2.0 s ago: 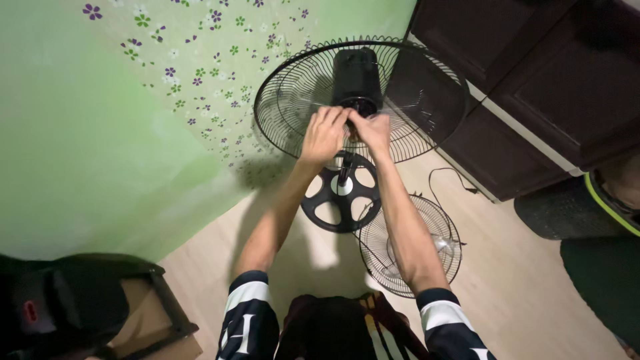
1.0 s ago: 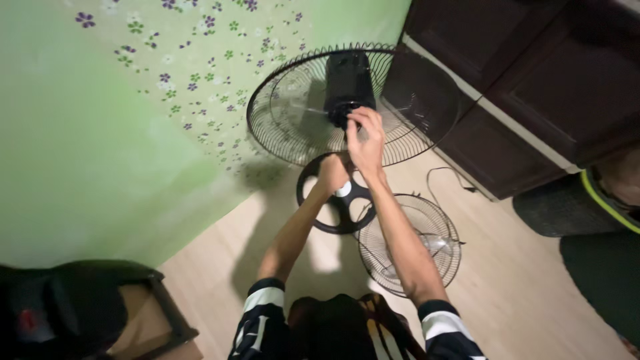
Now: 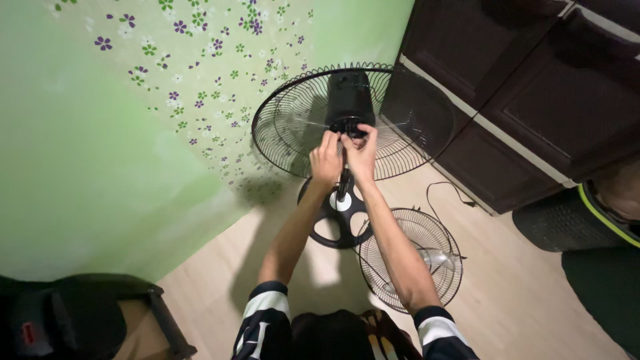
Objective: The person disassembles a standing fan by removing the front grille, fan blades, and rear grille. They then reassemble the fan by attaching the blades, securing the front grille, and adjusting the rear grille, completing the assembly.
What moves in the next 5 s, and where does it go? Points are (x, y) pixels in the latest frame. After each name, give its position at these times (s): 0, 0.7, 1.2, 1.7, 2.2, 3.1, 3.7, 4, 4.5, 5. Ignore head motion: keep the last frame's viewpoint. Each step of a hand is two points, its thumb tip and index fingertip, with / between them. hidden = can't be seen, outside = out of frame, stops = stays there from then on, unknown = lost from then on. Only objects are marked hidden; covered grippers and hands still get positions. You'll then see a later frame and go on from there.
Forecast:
left hand: (343, 147)/(339, 133) (342, 145)/(339, 128) (343, 151)/(335, 129) (342, 146)/(341, 138) (331, 144)/(333, 120) (352, 152)/(339, 119) (301, 101)/(288, 74) (288, 80)/(300, 66) (294, 87)/(305, 67) (296, 84)/(306, 65)
right hand: (343, 134)/(356, 125) (354, 123)/(357, 123) (360, 132)/(360, 128) (344, 126)/(357, 130) (340, 130)/(355, 124) (358, 122)/(351, 124) (354, 129)/(362, 131) (346, 126)/(353, 129) (375, 131)/(366, 128) (385, 139)/(375, 133)

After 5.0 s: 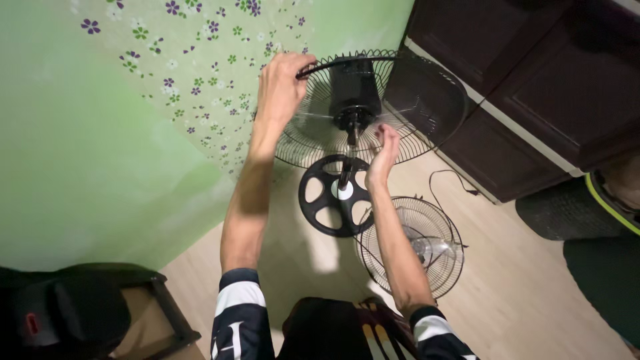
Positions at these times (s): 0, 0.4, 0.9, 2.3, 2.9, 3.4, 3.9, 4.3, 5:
black wire rear fan grille: (362, 111) (361, 108) (366, 112) (360, 120) (380, 174) (449, 215) (438, 258) (419, 262) (426, 260)
black grille lock nut: (353, 119) (353, 118) (358, 121) (351, 143) (456, 219) (567, 264) (503, 319) (480, 312) (440, 264)
left hand: (301, 75)/(310, 56) (300, 77)/(311, 57) (305, 81)/(314, 59) (293, 88)/(309, 71) (326, 123)/(330, 111) (425, 162)/(431, 152) (407, 207)/(400, 207) (368, 249)/(367, 234) (376, 248)/(369, 228)
right hand: (390, 132)/(380, 126) (383, 132)/(364, 131) (390, 146)/(372, 134) (360, 146)/(359, 136) (468, 214)/(453, 210) (562, 251)/(562, 246) (500, 304)/(497, 299) (471, 299)/(468, 299) (427, 272)/(440, 251)

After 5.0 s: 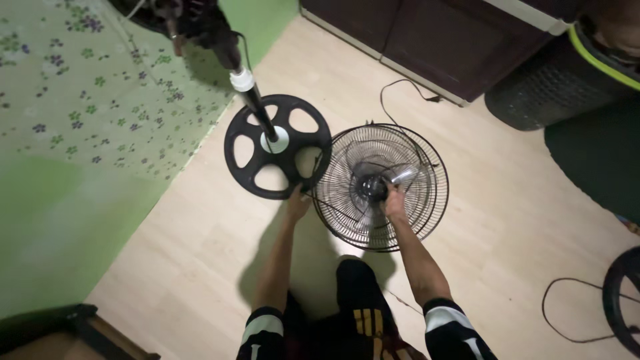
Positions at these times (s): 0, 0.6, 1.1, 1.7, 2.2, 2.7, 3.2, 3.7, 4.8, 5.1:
black wire rear fan grille: (378, 187) (368, 188) (350, 205) (349, 185) (366, 188) (366, 186) (367, 192) (365, 192) (297, 128) (200, 100)
black grille lock nut: (386, 190) (360, 197) hidden hidden hidden hidden hidden (434, 221) (423, 162) (341, 128)
left hand: (315, 194)/(302, 174) (250, 178)/(242, 160) (189, 176)/(195, 167) (213, 174)/(221, 168) (301, 202)/(293, 196) (308, 204)/(288, 194) (315, 213)/(308, 212) (312, 219)/(309, 218) (160, 172)/(164, 156) (56, 155)/(71, 146)
right hand: (378, 201)/(386, 175) (349, 201)/(355, 186) (313, 201)/(310, 200) (317, 181)/(317, 170) (373, 197)/(385, 176) (365, 206)/(359, 191) (392, 189)/(389, 186) (420, 212)/(432, 203) (406, 157)/(418, 153) (324, 122)/(335, 118)

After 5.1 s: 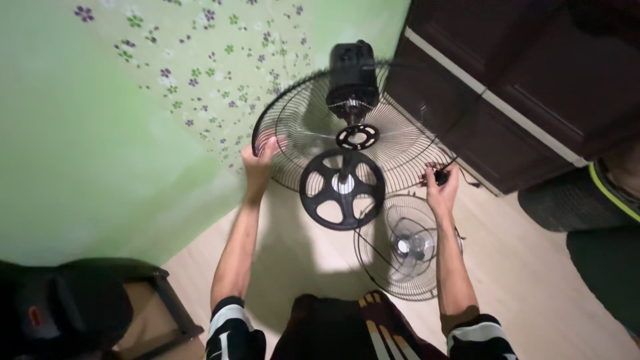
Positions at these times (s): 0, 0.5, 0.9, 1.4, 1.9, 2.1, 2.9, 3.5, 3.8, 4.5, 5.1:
black wire rear fan grille: (360, 132) (349, 107) (352, 93) stops
black grille lock nut: (440, 177) (428, 152) (420, 144) (432, 145) (359, 135) (349, 118) (346, 95) (347, 98) stops
left hand: (273, 139)/(279, 137) (263, 118)/(267, 114) (265, 95)/(266, 95) (263, 92)/(261, 87) (264, 91)/(263, 88) (265, 92)/(264, 88) (265, 93)/(263, 90) (265, 88)/(263, 85) stops
right hand: (428, 169)/(437, 169) (415, 144)/(424, 145) (408, 137)/(416, 137) (424, 140)/(427, 145) (346, 142)/(364, 127) (340, 129)/(356, 115) (335, 96)/(354, 97) (336, 103)/(353, 96) (334, 105)/(355, 99) (338, 120)/(352, 119) (359, 130)/(368, 107)

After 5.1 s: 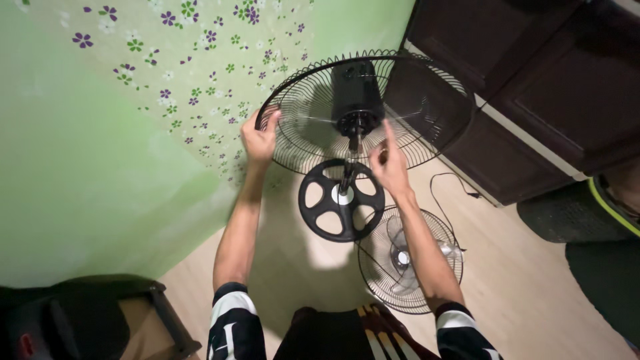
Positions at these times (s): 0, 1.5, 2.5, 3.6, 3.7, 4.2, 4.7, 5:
right hand: (371, 155)/(380, 131) (353, 177)/(350, 173) (347, 128)/(368, 126) (371, 118)/(359, 136) (372, 122)/(356, 139) (366, 133)/(342, 134) (374, 120)/(356, 134) (370, 135)/(346, 131)

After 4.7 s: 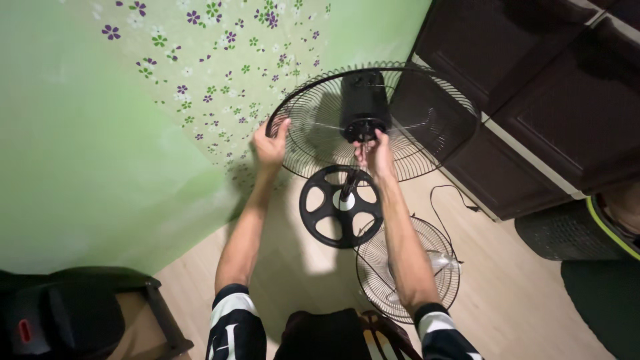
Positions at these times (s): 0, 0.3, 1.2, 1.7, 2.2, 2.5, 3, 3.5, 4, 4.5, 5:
black wire rear fan grille: (373, 123) (375, 127) (374, 122) (374, 121) (320, 133) stops
clear plastic fan blade: (423, 265) (423, 265) (423, 265) (423, 265) (423, 265) (423, 265) (416, 267) (410, 242) (427, 238) (456, 240) (436, 189)
black blade cap knob: hidden hidden hidden hidden hidden hidden (422, 272) (422, 272) (406, 284) (430, 277) (441, 210)
left hand: (285, 123)/(284, 119) (288, 122)/(286, 118) (287, 122)/(286, 120) (285, 120)/(286, 119) (303, 189)/(295, 187) (347, 241)/(345, 237) (379, 301)/(378, 297) (396, 269)/(399, 245) (399, 253)/(410, 231) (423, 263)/(447, 251) (413, 204)/(406, 165)
right hand: (379, 128)/(361, 141) (375, 142)/(352, 137) (376, 125)/(372, 147) (380, 126)/(367, 149) (390, 150)/(378, 156) (443, 222)/(437, 220) (411, 272)/(428, 267) (401, 267)/(400, 263) (403, 278)/(410, 268) (436, 281)/(432, 268) (438, 205)/(429, 195)

